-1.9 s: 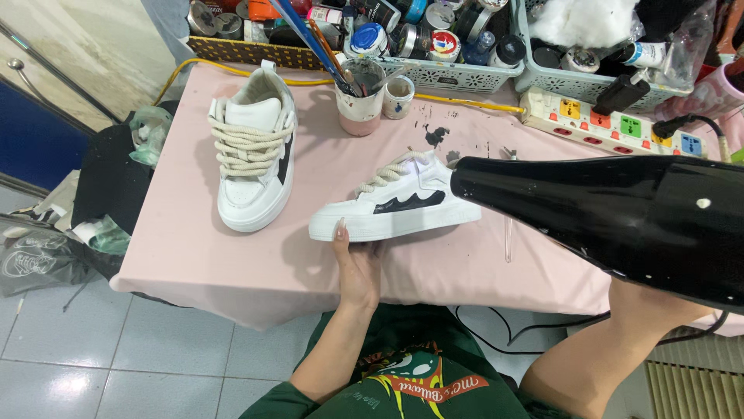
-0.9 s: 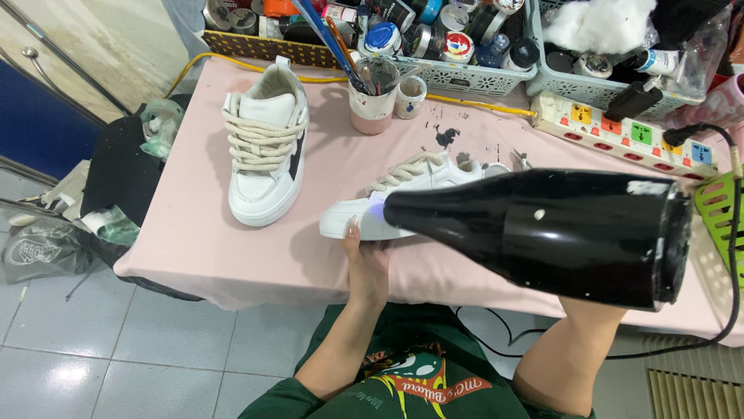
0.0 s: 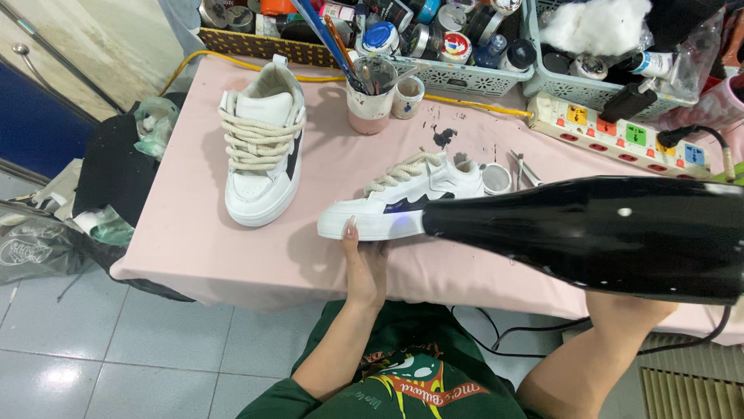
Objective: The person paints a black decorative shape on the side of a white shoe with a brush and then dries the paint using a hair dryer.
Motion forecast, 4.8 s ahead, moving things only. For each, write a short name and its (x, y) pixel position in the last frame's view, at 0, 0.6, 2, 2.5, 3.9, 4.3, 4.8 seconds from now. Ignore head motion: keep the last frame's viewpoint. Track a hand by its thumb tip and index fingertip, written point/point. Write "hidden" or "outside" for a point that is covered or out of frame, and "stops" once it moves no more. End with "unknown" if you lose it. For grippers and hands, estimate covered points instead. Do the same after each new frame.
black hair dryer: (610, 239) (656, 244) (645, 249) (637, 242) (637, 233) (636, 219) (638, 233)
right hand: (589, 249)/(645, 237) (629, 259)/(668, 255) (619, 257)/(663, 253) (620, 249)/(694, 248) (617, 258)/(650, 253) (614, 230)/(668, 224) (610, 252)/(652, 241)

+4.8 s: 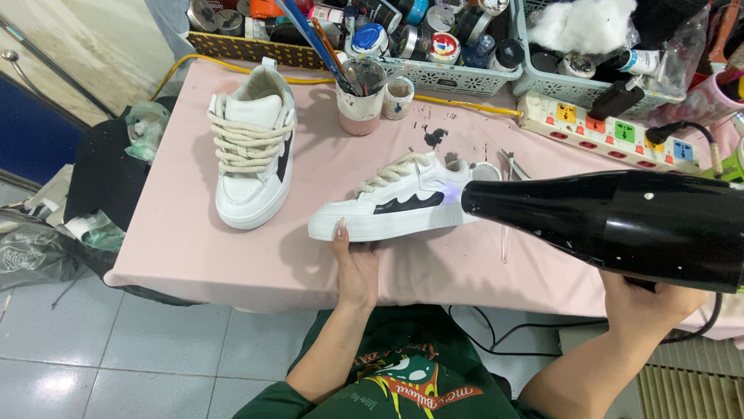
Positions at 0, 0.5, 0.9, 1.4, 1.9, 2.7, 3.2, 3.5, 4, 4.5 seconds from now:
white sneaker with black wavy shape: (396, 203) (398, 201) (375, 205) (398, 202) stops
black hair dryer: (628, 228) (590, 234) (559, 220) (622, 210) (618, 236) (611, 212) (637, 230) (591, 236) (615, 220) (603, 235)
right hand: (600, 248)/(641, 236) (570, 251)/(629, 235) (551, 230)/(621, 212) (590, 228)/(636, 224) (596, 258)/(636, 250) (582, 232)/(636, 223) (615, 256)/(643, 261) (568, 255)/(628, 238) (590, 235)/(643, 229) (581, 258)/(618, 246)

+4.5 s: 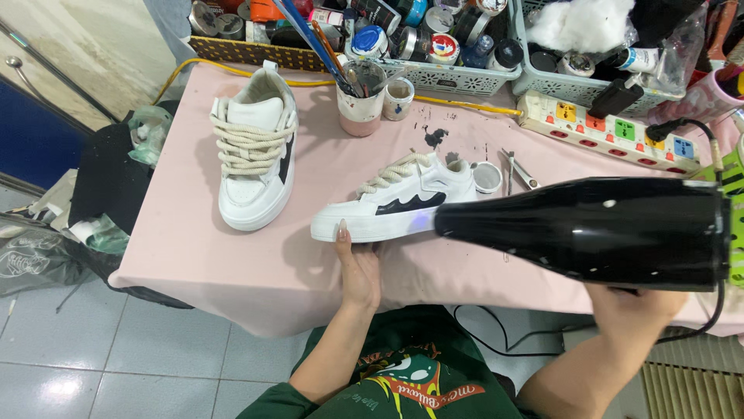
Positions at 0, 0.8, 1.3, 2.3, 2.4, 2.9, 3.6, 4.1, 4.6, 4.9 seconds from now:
white sneaker with black wavy shape: (399, 203) (398, 202) (384, 202) (397, 200) (382, 203) (400, 203) (381, 206) (398, 204) (390, 205) (401, 204)
black hair dryer: (604, 233) (629, 228) (568, 227) (563, 227) (563, 223) (629, 221) (567, 215) (617, 221) (574, 219) (616, 216)
right hand: (582, 255)/(620, 243) (607, 252)/(640, 250) (552, 236)/(622, 220) (545, 246)/(590, 229) (547, 236)/(607, 220) (606, 250)/(634, 250) (551, 227)/(613, 213) (597, 253)/(627, 252) (559, 232)/(623, 217) (592, 241)/(622, 238)

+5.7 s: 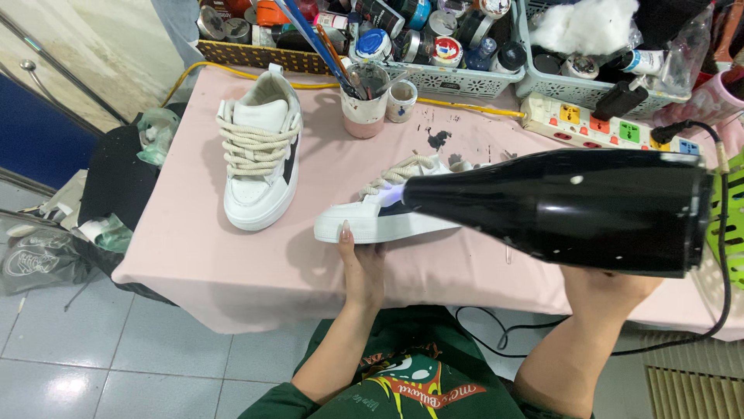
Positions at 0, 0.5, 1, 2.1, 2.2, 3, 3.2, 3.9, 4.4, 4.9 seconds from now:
black hair dryer: (579, 209) (608, 222) (593, 207) (631, 209) (674, 194) (645, 179) stops
thin clear-handled paintbrush: (508, 255) (508, 255) (508, 255) (508, 255) (508, 255) (508, 255) (508, 255) (596, 140) (639, 152) (642, 150)
left hand: (339, 232)/(352, 211) (339, 232)/(355, 212) (340, 231)/(360, 210) (340, 234)/(355, 211) (341, 233)/(355, 211) (340, 237)/(352, 211) (342, 238)/(354, 211) (341, 242)/(352, 216) (325, 249)/(339, 220) (314, 231)/(331, 204)
right hand: (557, 222)/(603, 211) (592, 254)/(621, 253) (567, 226)/(606, 219) (602, 237)/(631, 240) (641, 242)/(662, 245) (629, 213)/(658, 207) (551, 202)/(563, 191) (553, 191)/(563, 184) (600, 196)/(583, 185) (588, 193)/(592, 198)

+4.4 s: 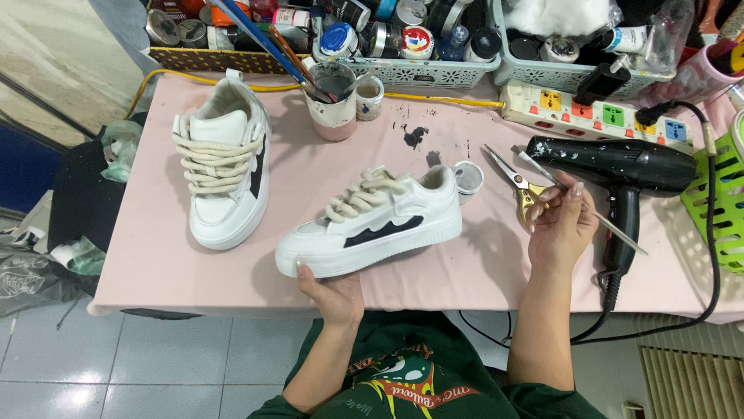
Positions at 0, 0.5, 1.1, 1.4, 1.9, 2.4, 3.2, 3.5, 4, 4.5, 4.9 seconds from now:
white sneaker with black wavy shape: (374, 226) (357, 205) (363, 212) (363, 213) (362, 213) (360, 213) (360, 214) (359, 215) (361, 213) stops
thin clear-handled paintbrush: (582, 203) (584, 199) (544, 176) (539, 172) (556, 163) (519, 178) (469, 202) (469, 202) (468, 205) (459, 224) (428, 258)
left hand: (299, 265)/(315, 231) (284, 250)/(304, 216) (301, 262)/(309, 227) (302, 263)/(309, 228) (300, 264)/(309, 229) (301, 262)/(305, 228) (301, 263)/(310, 230) (300, 263)/(312, 229) (302, 262)/(312, 230) (300, 261)/(310, 228) (300, 255)/(307, 225)
right hand: (580, 190)/(562, 179) (568, 188)/(572, 193) (497, 178)/(509, 183) (487, 172)/(500, 177) (525, 162)/(529, 171) (487, 175)/(493, 177) (473, 197)/(490, 197) (475, 196)/(491, 198) (470, 197)/(487, 199) (466, 211)/(482, 216) (454, 217)/(465, 224)

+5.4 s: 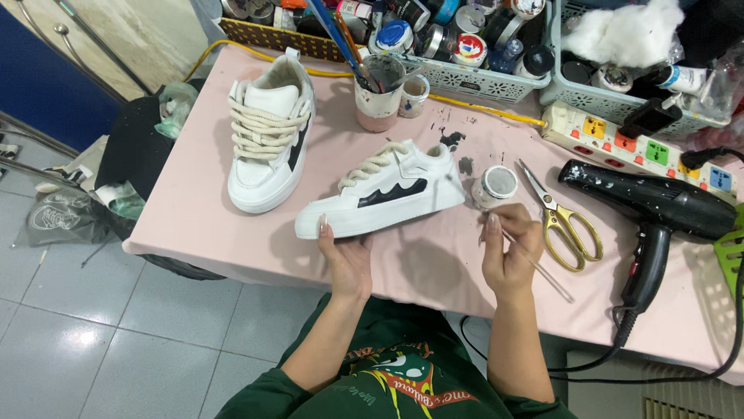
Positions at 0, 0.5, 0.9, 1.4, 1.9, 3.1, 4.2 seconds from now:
white sneaker with black wavy shape: (384, 193) (387, 179) (386, 177) (387, 177) (384, 178) (387, 180) (388, 186)
thin clear-handled paintbrush: (510, 239) (514, 233) (509, 217) (489, 202) (467, 204) (493, 201) (507, 262)
left hand: (319, 228)/(335, 205) (320, 192)/(340, 177) (317, 192)/(345, 177) (320, 192)/(345, 176) (321, 193)/(345, 172) (317, 196)/(343, 176) (320, 203)/(336, 181)
right hand: (489, 220)/(498, 223) (494, 214)/(504, 221) (477, 196)/(490, 197) (460, 185)/(468, 182) (450, 195)/(461, 190) (473, 194)/(484, 189) (483, 234)/(495, 240)

